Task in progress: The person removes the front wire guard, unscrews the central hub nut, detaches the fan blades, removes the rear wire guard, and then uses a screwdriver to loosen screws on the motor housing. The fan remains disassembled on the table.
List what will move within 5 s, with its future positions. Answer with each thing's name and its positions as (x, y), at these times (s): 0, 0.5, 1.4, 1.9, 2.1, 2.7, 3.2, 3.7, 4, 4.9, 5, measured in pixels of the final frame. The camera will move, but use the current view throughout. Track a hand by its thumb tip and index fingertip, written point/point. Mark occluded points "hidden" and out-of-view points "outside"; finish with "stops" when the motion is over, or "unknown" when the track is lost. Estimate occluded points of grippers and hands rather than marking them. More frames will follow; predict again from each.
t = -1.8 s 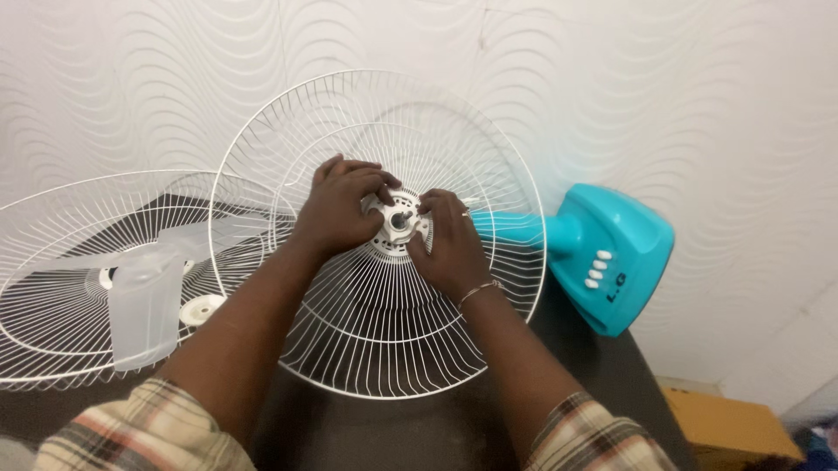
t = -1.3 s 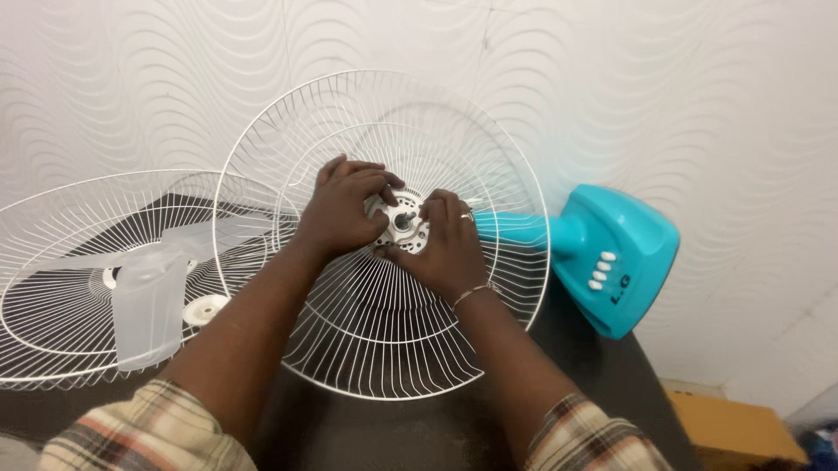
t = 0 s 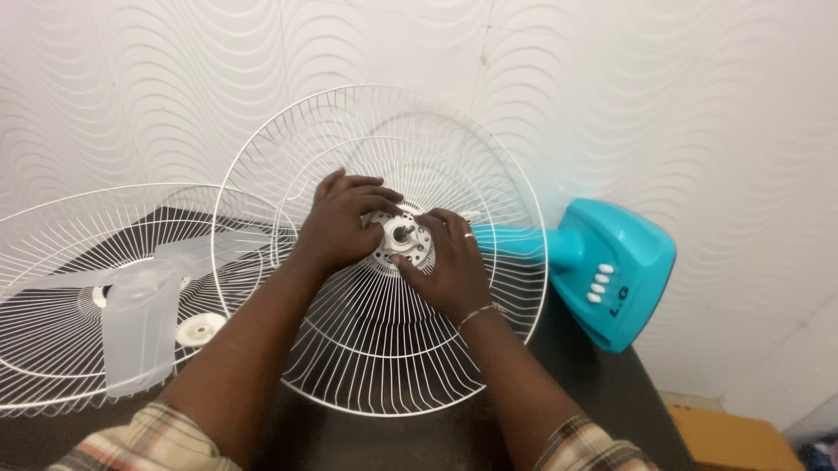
left hand: (378, 226)/(396, 219) (381, 221)/(390, 217) (384, 218)/(396, 216) (382, 214)/(391, 215) (382, 215)/(389, 217) (377, 238)/(385, 234) (388, 243)/(403, 212) (393, 251)/(402, 203) (406, 256)/(395, 213) (406, 247)/(400, 194) (397, 251)/(411, 195)
right hand: (398, 260)/(421, 220) (395, 258)/(422, 221) (416, 245)/(419, 222) (403, 253)/(421, 226) (414, 245)/(421, 227) (416, 247)/(423, 232) (426, 246)/(424, 232) (425, 251)/(424, 231) (424, 253)/(426, 227) (417, 254)/(426, 234) (414, 255)/(423, 242)

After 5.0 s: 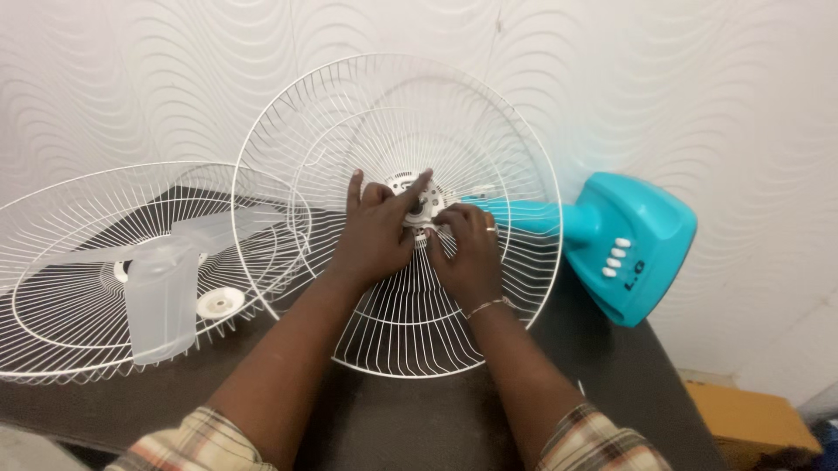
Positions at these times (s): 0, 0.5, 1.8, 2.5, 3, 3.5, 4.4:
left hand: (412, 229)/(426, 172) (407, 217)/(427, 172) (406, 216)/(401, 178) (400, 218)/(411, 175) (393, 215)/(390, 189) (413, 213)/(412, 182) (404, 213)/(403, 174)

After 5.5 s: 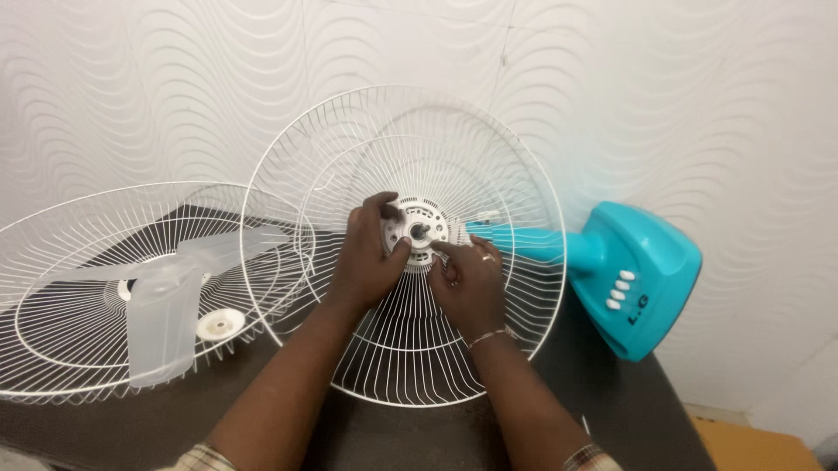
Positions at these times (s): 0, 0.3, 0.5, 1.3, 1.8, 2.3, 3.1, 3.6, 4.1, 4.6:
left hand: (405, 241)/(392, 196) (409, 241)/(404, 203) (405, 241)/(398, 209) (400, 241)/(386, 191) (398, 243)/(395, 214) (411, 242)/(402, 204) (418, 250)/(413, 222) (426, 266)/(427, 227) stops
right hand: (437, 259)/(435, 250) (436, 258)/(433, 244) (437, 259)/(435, 236) (434, 260)/(432, 246) (431, 263)/(436, 237) (435, 261)/(435, 245) (433, 262)/(436, 235) (461, 243)/(461, 225) (564, 224)/(586, 207) (548, 221)/(547, 220)

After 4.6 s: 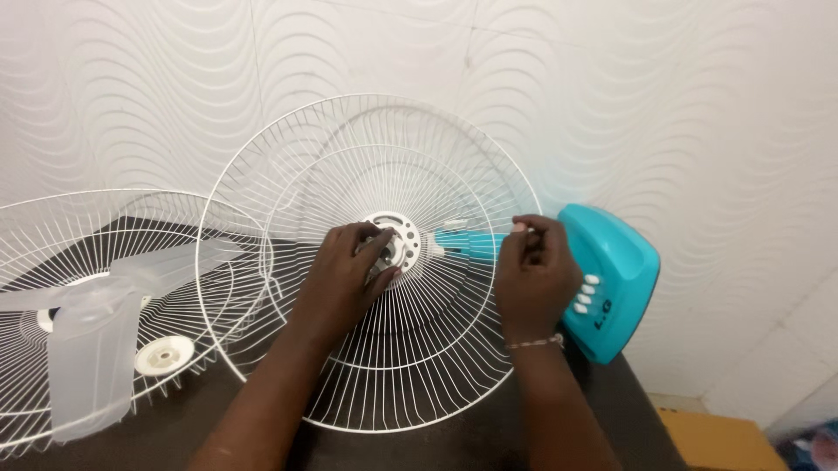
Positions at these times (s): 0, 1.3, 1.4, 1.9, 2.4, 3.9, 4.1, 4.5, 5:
white plastic lock nut: (385, 251) (354, 238) (314, 230) (165, 288) hidden hidden hidden hidden hidden
left hand: (401, 276)/(391, 234) (365, 253)/(346, 212) (329, 250)/(309, 210) (182, 298)/(149, 274) (226, 279)/(183, 254) (215, 274)/(197, 274) (202, 268)/(193, 266) (187, 257)/(182, 255) (202, 290)/(190, 273)
right hand: (520, 227)/(519, 226) (387, 272)/(381, 254) (385, 270)/(380, 252) (384, 267)/(382, 255) (385, 267)/(382, 251) (579, 276)/(618, 287) (582, 273)/(618, 286) (583, 272)/(622, 285) (581, 264)/(620, 280)

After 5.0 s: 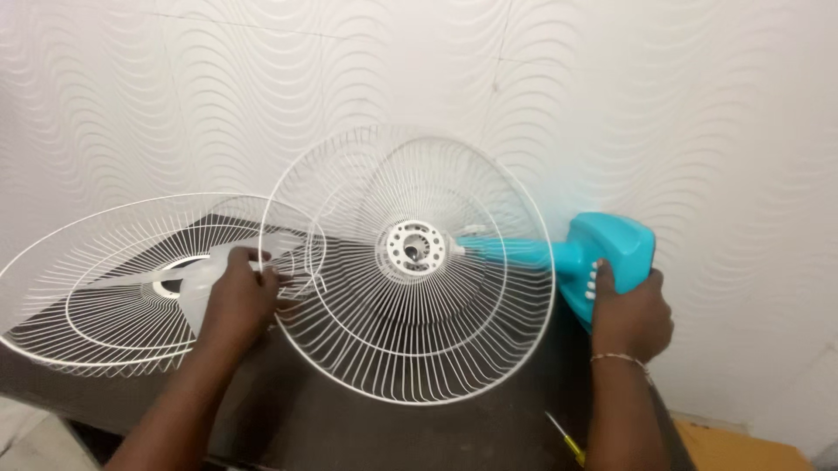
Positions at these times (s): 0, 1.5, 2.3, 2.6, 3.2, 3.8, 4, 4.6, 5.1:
white wire rear guard with perforated hub: (415, 247) (246, 226) (223, 241) stops
yellow screwdriver: (571, 444) (571, 444) (571, 444) (571, 444) (571, 444) (571, 444) (571, 444) (571, 444) (574, 424)
left hand: (272, 270)/(262, 257) (54, 284)/(64, 295) (51, 286)/(33, 300) (58, 281)/outside (373, 333)/(365, 289) (421, 322)/(418, 272) stops
right hand: (598, 264)/(638, 281) (588, 259)/(626, 276) (589, 259)/(628, 272) (590, 261)/(628, 273) (596, 259)/(633, 272) (598, 261)/(644, 272) (599, 267)/(666, 268) (582, 265)/(585, 283) (579, 429)/(600, 449)

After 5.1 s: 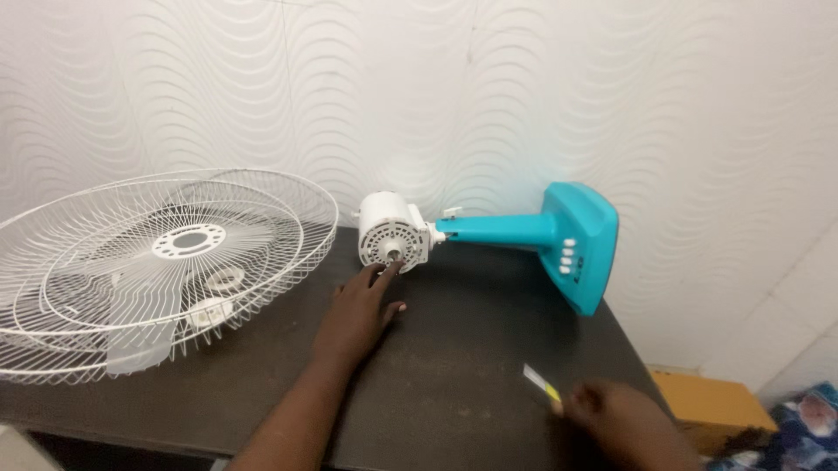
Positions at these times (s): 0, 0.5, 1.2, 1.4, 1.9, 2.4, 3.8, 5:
yellow screwdriver: (551, 392) (422, 274) (418, 270) (416, 268) (416, 269) (422, 275) (422, 289) (417, 290)
left hand: (402, 309)/(396, 261) (407, 291)/(379, 219) (398, 282)/(394, 222) (400, 278)/(401, 248) (397, 281)/(397, 256) (395, 281)/(395, 255) (401, 284)/(378, 221) (397, 284)/(378, 223)
right hand: (554, 400)/(574, 418) (430, 279)/(416, 288) (428, 279)/(408, 278) (424, 274)/(407, 275) (418, 276)/(410, 280) (419, 279)/(418, 274) (414, 279)/(405, 284) (414, 283)/(402, 287)

